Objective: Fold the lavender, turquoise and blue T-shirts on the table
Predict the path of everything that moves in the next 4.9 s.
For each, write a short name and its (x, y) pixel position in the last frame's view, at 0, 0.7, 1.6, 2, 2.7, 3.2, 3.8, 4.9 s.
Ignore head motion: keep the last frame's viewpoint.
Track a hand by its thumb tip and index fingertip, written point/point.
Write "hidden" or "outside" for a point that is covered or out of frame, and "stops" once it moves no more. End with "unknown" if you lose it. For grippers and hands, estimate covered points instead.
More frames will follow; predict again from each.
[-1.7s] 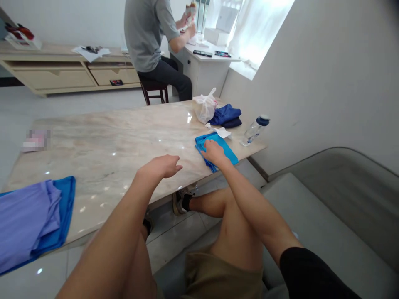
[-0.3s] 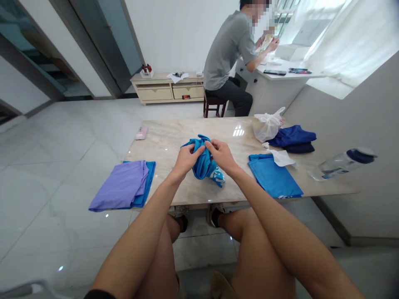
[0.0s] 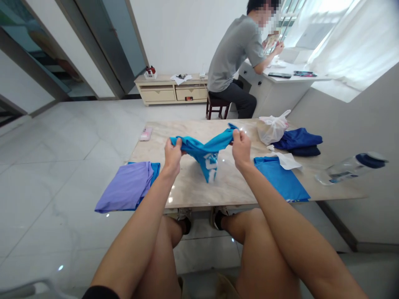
turquoise T-shirt with white print: (206, 153) (203, 169) (207, 189) (207, 180) (204, 181) (204, 185) (204, 186) (203, 179)
left hand: (183, 136)/(180, 142) (173, 181)/(168, 182) (180, 198)/(181, 196) (179, 152)/(178, 143) (182, 176)/(184, 171) (177, 175)/(173, 170) (180, 178)/(178, 178) (179, 173)/(183, 172)

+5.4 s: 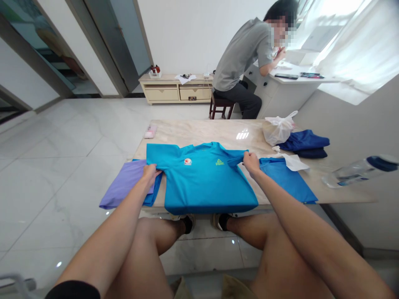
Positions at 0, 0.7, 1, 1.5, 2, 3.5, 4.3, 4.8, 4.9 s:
left hand: (159, 163)/(159, 160) (157, 164)/(156, 162) (161, 163)/(158, 164) (161, 161)/(156, 165) (161, 162)/(155, 164) (198, 178)/(196, 168) (195, 164)/(192, 155) (195, 164)/(192, 155) unknown

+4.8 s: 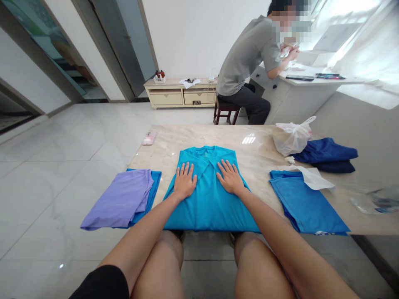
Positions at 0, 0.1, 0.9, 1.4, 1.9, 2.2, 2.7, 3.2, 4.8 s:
turquoise T-shirt with white print: (208, 189) (208, 189) (208, 191) (209, 191) (211, 206) (212, 204) (212, 204) (208, 186) (204, 188)

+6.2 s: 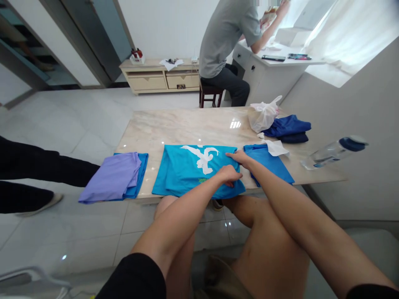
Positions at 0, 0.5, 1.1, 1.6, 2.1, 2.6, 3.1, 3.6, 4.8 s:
turquoise T-shirt with white print: (197, 170) (187, 170) (183, 173) (180, 171) (180, 173) (180, 169) (183, 170) (184, 172) (181, 144)
left hand: (239, 177)/(236, 180) (212, 170)/(204, 165) (167, 171)/(166, 174) (166, 168)/(164, 169) (161, 174)/(155, 179) (161, 166)/(159, 165) unknown
right hand: (225, 153)/(230, 157) (207, 143)/(208, 144) (176, 143)/(178, 147) (192, 145)/(192, 148) (193, 150)/(192, 143) (201, 152)/(203, 148) (195, 168)/(201, 167) (193, 161)/(197, 161) (194, 128)/(199, 131)

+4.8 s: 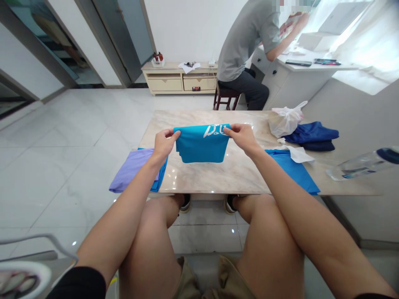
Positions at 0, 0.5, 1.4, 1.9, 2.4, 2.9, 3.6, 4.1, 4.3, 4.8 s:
turquoise T-shirt with white print: (201, 143) (205, 148) (205, 164) (141, 178) (141, 158) (137, 166) stops
blue gradient T-shirt: (294, 172) (294, 172) (294, 172) (294, 172) (294, 172) (294, 172) (295, 172) (296, 169) (296, 167) (322, 131)
left hand: (181, 130)/(179, 132) (186, 128)/(180, 135) (202, 154)/(197, 154) (125, 168)/(125, 172) (124, 169)/(123, 170) (192, 157)/(193, 157) (226, 172)/(222, 172) (238, 170)/(234, 169) (237, 171)/(232, 169) (231, 162)/(227, 152)
right hand: (220, 128)/(224, 131) (225, 125)/(229, 132) (222, 168)/(228, 168) (215, 165)/(219, 165) (218, 159)/(220, 162) (209, 170)/(210, 166) (269, 165)/(275, 162) unknown

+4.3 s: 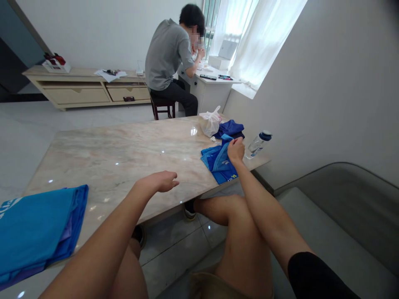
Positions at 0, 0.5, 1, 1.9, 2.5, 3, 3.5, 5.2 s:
blue gradient T-shirt: (221, 162) (219, 133) (167, 169) (162, 180) (136, 183) (83, 189) (109, 189) (88, 209)
white paper tissue: (208, 156) (208, 156) (208, 156) (223, 152) (229, 150) stops
left hand: (177, 182)/(175, 181) (170, 175)/(166, 165) (170, 161)/(167, 161) (164, 181)/(164, 180) (138, 166)/(134, 167) (129, 158)/(129, 162) (105, 148)/(105, 158) (112, 163)/(116, 172)
right hand: (234, 141)/(234, 141) (233, 123)/(230, 120) (196, 142)/(191, 145) unknown

